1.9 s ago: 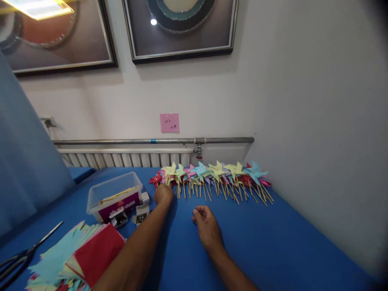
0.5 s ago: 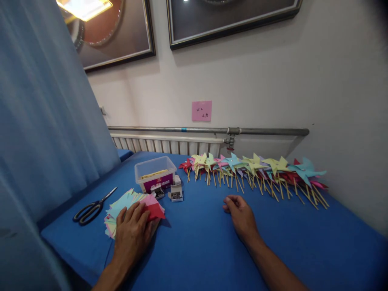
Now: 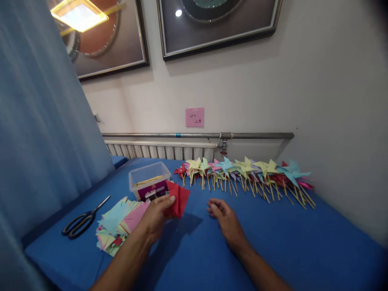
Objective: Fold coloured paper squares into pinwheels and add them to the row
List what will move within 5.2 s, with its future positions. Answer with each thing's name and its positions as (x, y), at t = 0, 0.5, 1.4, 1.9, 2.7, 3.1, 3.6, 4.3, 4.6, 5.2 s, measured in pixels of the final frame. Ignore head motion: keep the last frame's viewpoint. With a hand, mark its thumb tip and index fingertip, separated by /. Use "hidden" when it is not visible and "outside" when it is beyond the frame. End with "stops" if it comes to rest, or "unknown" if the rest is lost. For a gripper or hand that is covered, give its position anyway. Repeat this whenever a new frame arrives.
red paper square (folded into a pinwheel): (177, 200) (210, 210) (209, 214) (210, 213) (211, 214) (213, 213) (213, 213) (210, 213) stops
left hand: (176, 196)/(177, 202) (204, 198)/(207, 209) (209, 207)/(207, 207) (205, 202)/(199, 204) (203, 204)/(202, 205) (201, 209)/(207, 208) (202, 208)/(210, 212) (208, 209)/(204, 211) (209, 210)/(203, 211) (208, 212)/(200, 213)
right hand: (211, 203)/(209, 201) (215, 203)/(211, 206) (208, 208)/(205, 208) (210, 205)/(206, 205) (210, 207)/(206, 209) (212, 204)/(208, 210) (209, 207)/(207, 208) (208, 208)/(208, 209) (208, 209)/(206, 209) (213, 204)/(211, 206)

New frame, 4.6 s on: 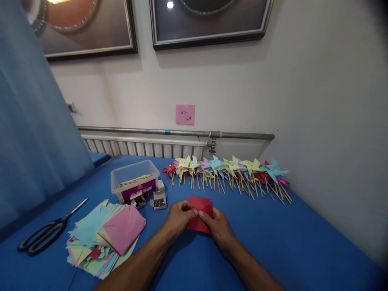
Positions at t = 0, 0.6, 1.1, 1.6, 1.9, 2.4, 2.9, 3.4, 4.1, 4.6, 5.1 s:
red paper square (folded into a pinwheel): (199, 214) (198, 215) (195, 218) (197, 218) (197, 219) (199, 218) (198, 218) (196, 215) (191, 211) (194, 214) (195, 216)
left hand: (199, 211)/(192, 212) (198, 212)/(190, 213) (196, 213)/(191, 214) (197, 214)/(191, 214) (196, 215)/(192, 215) (198, 212)/(191, 213) (200, 212)/(190, 214) (197, 209)/(191, 210) (191, 207)/(184, 207) (196, 210)/(190, 210) (198, 210)/(189, 211)
right hand: (198, 210)/(196, 209) (203, 204)/(202, 206) (200, 208)/(199, 209) (200, 208)/(201, 207) (199, 208)/(201, 208) (198, 210)/(201, 208) (199, 209)/(202, 208) (200, 207)/(200, 201) (201, 216)/(195, 210) (199, 209)/(200, 215) (199, 212)/(202, 218)

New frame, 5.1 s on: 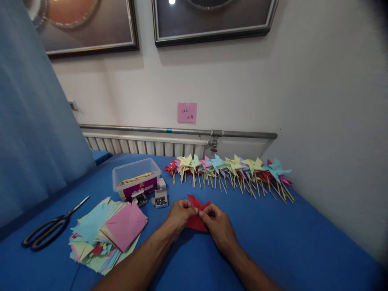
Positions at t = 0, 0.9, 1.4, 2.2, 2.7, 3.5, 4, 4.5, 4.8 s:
red paper square (folded into a pinwheel): (197, 214) (198, 215) (197, 216) (199, 216) (198, 217) (191, 204) (196, 205) (196, 206) (198, 209)
left hand: (200, 209)/(190, 210) (201, 209)/(192, 210) (199, 209)/(191, 209) (202, 211)/(193, 211) (202, 214)/(195, 213) (195, 204)/(187, 205) (197, 207)/(197, 204) (198, 207)/(196, 207) (201, 209)/(199, 209)
right hand: (200, 210)/(204, 216) (201, 211)/(204, 216) (200, 210)/(199, 208) (201, 212)/(202, 200) (200, 213)/(200, 201) (196, 213)/(193, 215) (199, 210)/(200, 218) (198, 208)/(202, 209) (198, 206)/(197, 207)

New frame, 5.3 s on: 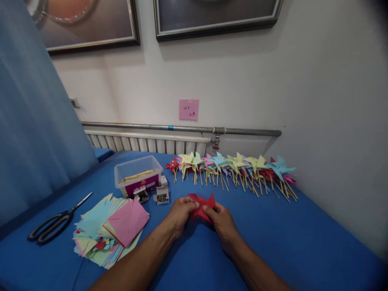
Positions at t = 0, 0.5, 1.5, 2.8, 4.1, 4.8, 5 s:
red paper square (folded into a pinwheel): (201, 207) (203, 207) (209, 205) stops
left hand: (200, 205)/(197, 206) (202, 206)/(196, 207) (162, 191)/(163, 194) (163, 198)/(159, 200) (185, 214)/(187, 219) stops

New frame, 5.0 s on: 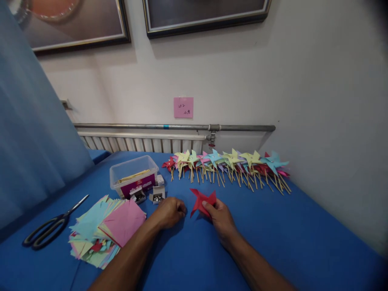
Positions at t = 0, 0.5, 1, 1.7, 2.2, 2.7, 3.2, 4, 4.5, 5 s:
left hand: (181, 214)/(186, 216) (183, 206)/(183, 209) (196, 203)/(195, 205) (196, 205)/(196, 209) (195, 204)/(195, 209) (195, 205)/(194, 208) (195, 205)/(193, 208) (194, 206)/(194, 209) (193, 198)/(189, 203) (197, 207)/(195, 207)
right hand: (201, 200)/(201, 199) (202, 200)/(201, 199) (200, 200)/(199, 199) (198, 203)/(196, 200) (198, 202)/(197, 202) (197, 203)/(195, 202) (196, 203)/(195, 203) (197, 204)/(197, 206) (200, 199)/(198, 199) (195, 204)/(199, 205)

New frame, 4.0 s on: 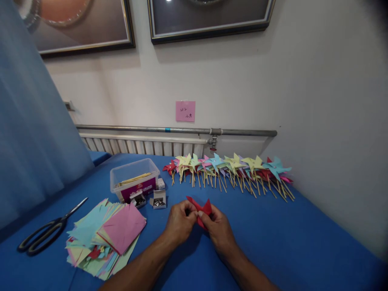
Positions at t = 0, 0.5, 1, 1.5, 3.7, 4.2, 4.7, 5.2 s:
thin wooden stick: hidden hidden hidden hidden hidden (175, 177) (166, 171) (166, 172)
small open box of thumbtacks: (159, 200) (159, 200) (159, 200) (159, 200) (159, 200) (160, 203) (162, 207) (162, 207)
left hand: (196, 212)/(196, 215) (195, 204)/(191, 208) (199, 213)/(197, 213) (200, 212)/(197, 214) unknown
right hand: (198, 210)/(198, 212) (202, 205)/(199, 205) (197, 210)/(200, 211) (198, 210)/(196, 205) (200, 208)/(198, 205) (202, 207)/(201, 205) stops

